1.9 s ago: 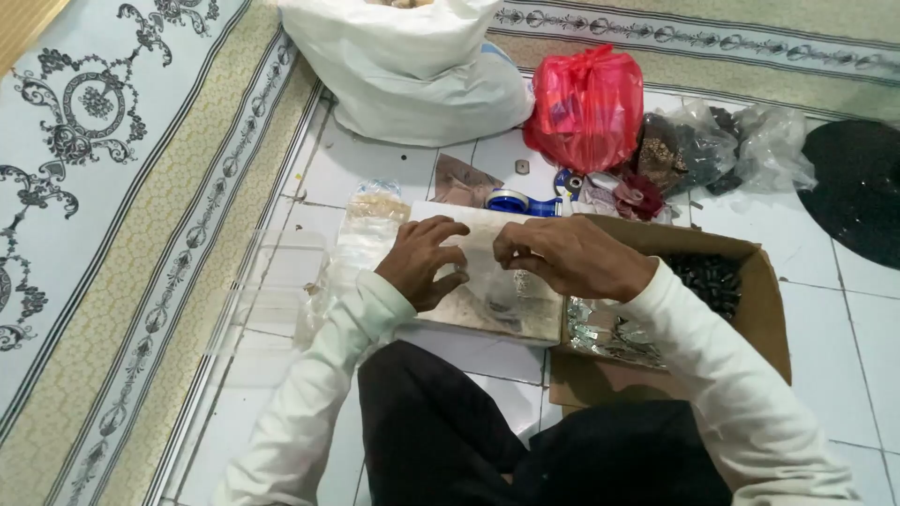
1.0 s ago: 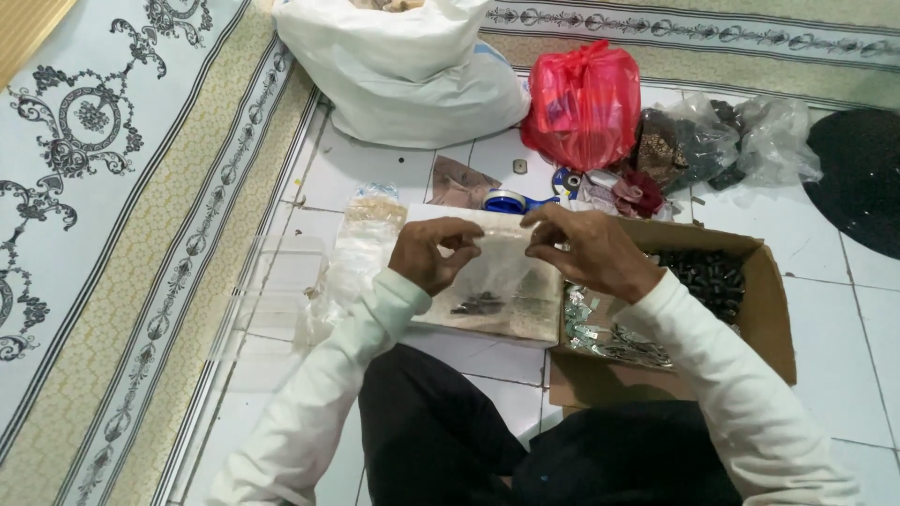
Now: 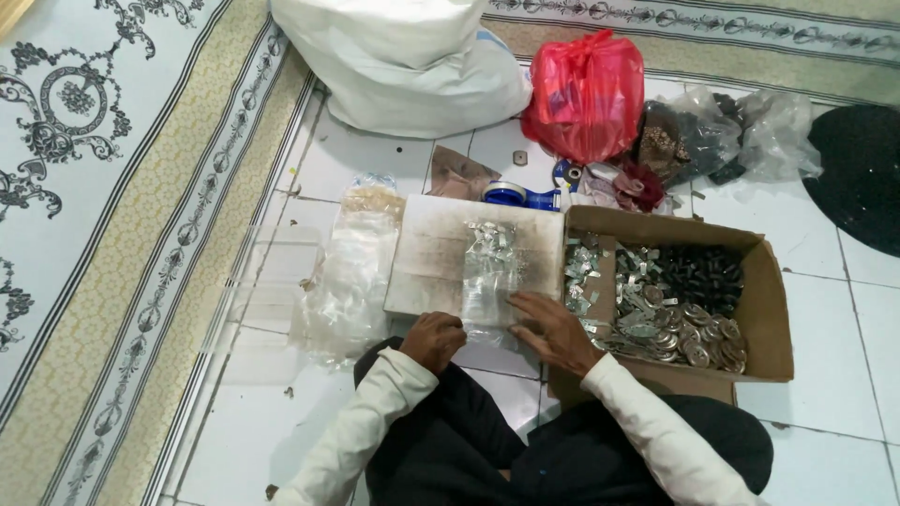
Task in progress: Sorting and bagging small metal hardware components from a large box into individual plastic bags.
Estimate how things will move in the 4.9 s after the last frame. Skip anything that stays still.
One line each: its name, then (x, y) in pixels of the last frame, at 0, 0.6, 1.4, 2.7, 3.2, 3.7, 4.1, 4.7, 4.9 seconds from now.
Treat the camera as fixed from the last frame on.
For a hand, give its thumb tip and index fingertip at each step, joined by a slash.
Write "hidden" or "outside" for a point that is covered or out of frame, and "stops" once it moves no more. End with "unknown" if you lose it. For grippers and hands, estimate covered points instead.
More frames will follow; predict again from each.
left hand: (465, 339)/(463, 340) (459, 330)/(472, 314) (465, 305)/(463, 287) (466, 309)/(468, 307) (469, 303)/(465, 302) (466, 298)/(472, 299) (473, 307)/(472, 304) (471, 290)/(472, 285) (471, 288)/(470, 283)
right hand: (514, 331)/(508, 304) (515, 336)/(500, 318) (509, 307)/(516, 283) (500, 318)/(499, 303) (504, 304)/(504, 304) (508, 301)/(507, 302) (503, 308)/(501, 299) (503, 298)/(504, 293) (505, 290)/(503, 284)

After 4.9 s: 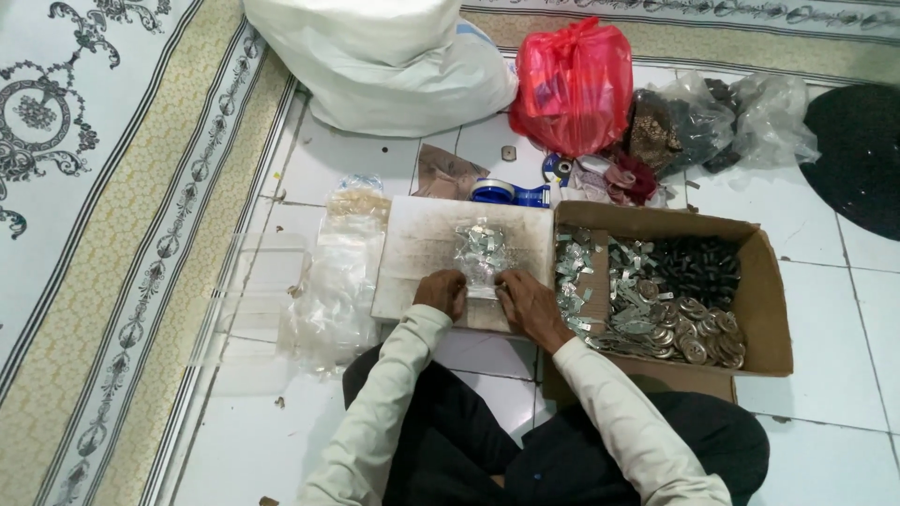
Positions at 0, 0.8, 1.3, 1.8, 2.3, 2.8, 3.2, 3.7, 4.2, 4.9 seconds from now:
left hand: (465, 288)/(464, 283) (465, 294)/(466, 286) (455, 305)/(467, 277) (465, 278)/(467, 270) (485, 306)/(485, 280) (490, 307)/(493, 280) stops
right hand: (498, 290)/(496, 284) (496, 289)/(496, 285) (502, 283)/(498, 278) (502, 278)/(506, 275) (502, 278)/(506, 274) (546, 194)/(547, 190) (543, 188)/(534, 188) (532, 189)/(540, 197) (539, 194)/(553, 203) (537, 200)/(569, 189)

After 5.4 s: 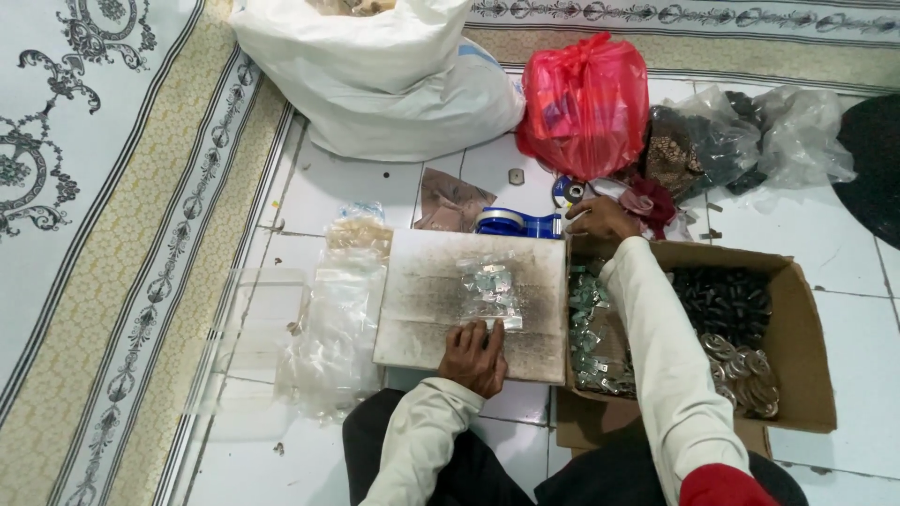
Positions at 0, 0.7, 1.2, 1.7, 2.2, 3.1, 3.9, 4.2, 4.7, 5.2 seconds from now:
left hand: (499, 351)/(501, 323) (500, 351)/(504, 323) (504, 353)/(500, 338) (503, 352)/(501, 340) (499, 354)/(493, 356) (502, 352)/(503, 327) (472, 281)/(469, 279) (511, 340)/(499, 320) (519, 356)/(516, 353) (506, 333)/(504, 342)
right hand: (567, 229)/(566, 216) (530, 248)/(517, 214) (504, 309)/(469, 270) (501, 307)/(464, 264) (497, 291)/(484, 254) (507, 322)/(524, 317) (513, 322)/(527, 322) (534, 332)/(559, 304) (543, 351)/(533, 331) (531, 352)/(533, 344)

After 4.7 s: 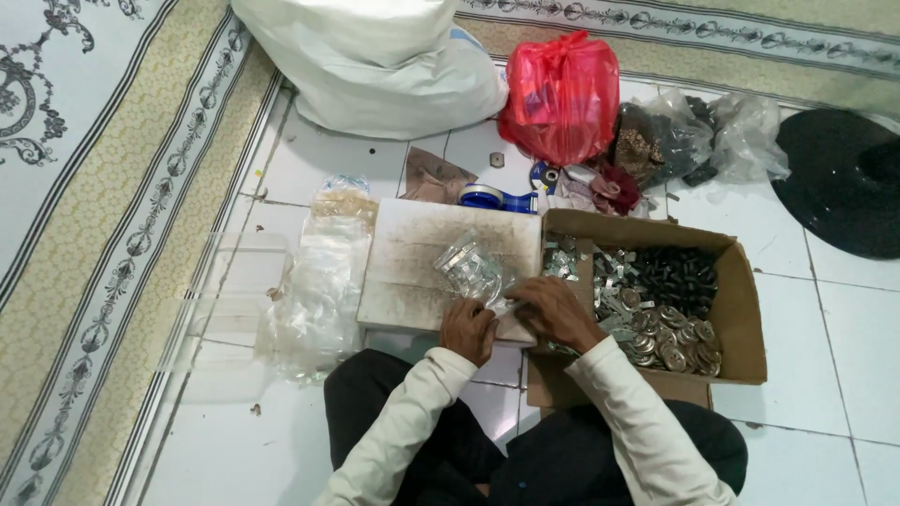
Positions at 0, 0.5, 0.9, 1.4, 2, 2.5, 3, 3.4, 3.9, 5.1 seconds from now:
left hand: (495, 321)/(492, 318) (483, 300)/(481, 309) (466, 287)/(467, 297) (491, 328)/(491, 326) (474, 330)/(476, 325) (473, 330)/(477, 329) (483, 342)/(484, 332) (480, 343)/(483, 329) (495, 351)/(490, 334) (477, 330)/(477, 321)
right hand: (517, 314)/(509, 295) (508, 311)/(510, 304) (506, 330)/(510, 326) (524, 329)/(519, 286) (515, 334)/(511, 296) (510, 326)/(506, 286) (489, 359)/(492, 294) (499, 343)/(489, 304) (502, 342)/(500, 298) (506, 324)/(505, 280)

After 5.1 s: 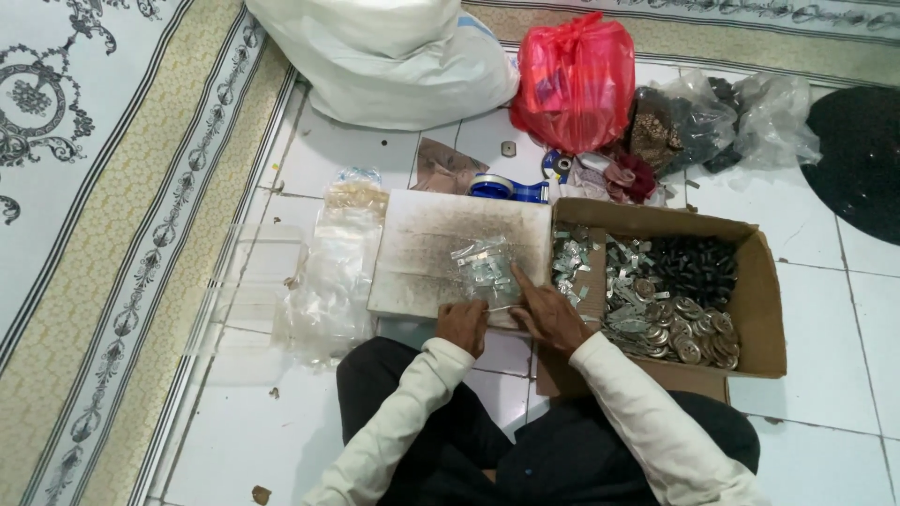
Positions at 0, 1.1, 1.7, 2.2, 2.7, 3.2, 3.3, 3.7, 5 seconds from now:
left hand: (486, 317)/(486, 308) (479, 299)/(476, 290) (486, 308)/(491, 300) (483, 319)/(497, 300) (483, 324)/(501, 301) (481, 326)/(501, 302) (481, 325)/(502, 301) (481, 327)/(500, 302) (480, 291)/(471, 263)
right hand: (513, 310)/(512, 267) (507, 297)/(516, 244) (506, 284)/(510, 256) (507, 287)/(509, 290) (493, 296)/(500, 290) (491, 297)/(501, 289) (493, 293)/(502, 287) (494, 290)/(505, 282) (509, 298)/(527, 287)

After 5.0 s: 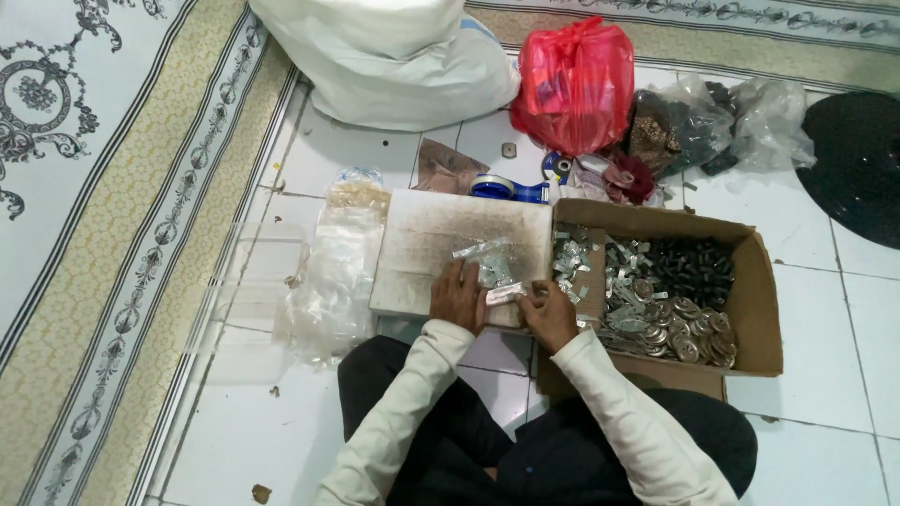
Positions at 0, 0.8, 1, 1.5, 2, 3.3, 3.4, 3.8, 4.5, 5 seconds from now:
clear plastic bag of small metal parts: (489, 270) (495, 282) (493, 279) (488, 298) (498, 300) (482, 265) (494, 267) (489, 236) (489, 257) (488, 261)
left hand: (484, 291)/(477, 264) (493, 286)/(472, 266) (492, 284)/(474, 266) (470, 282)/(464, 279) (480, 291)/(471, 265) (481, 276)/(483, 268) (482, 260)/(485, 254) (480, 202)/(488, 194) (472, 296)/(486, 280) (478, 315)/(481, 291)
right hand: (513, 299)/(531, 289) (498, 292)/(526, 278) (494, 291)/(525, 276) (510, 295)/(523, 295) (502, 306)/(519, 298) (518, 276)/(514, 276) (511, 276)/(507, 277) (515, 226)/(513, 220) (520, 313)/(523, 306) (498, 321)/(497, 315)

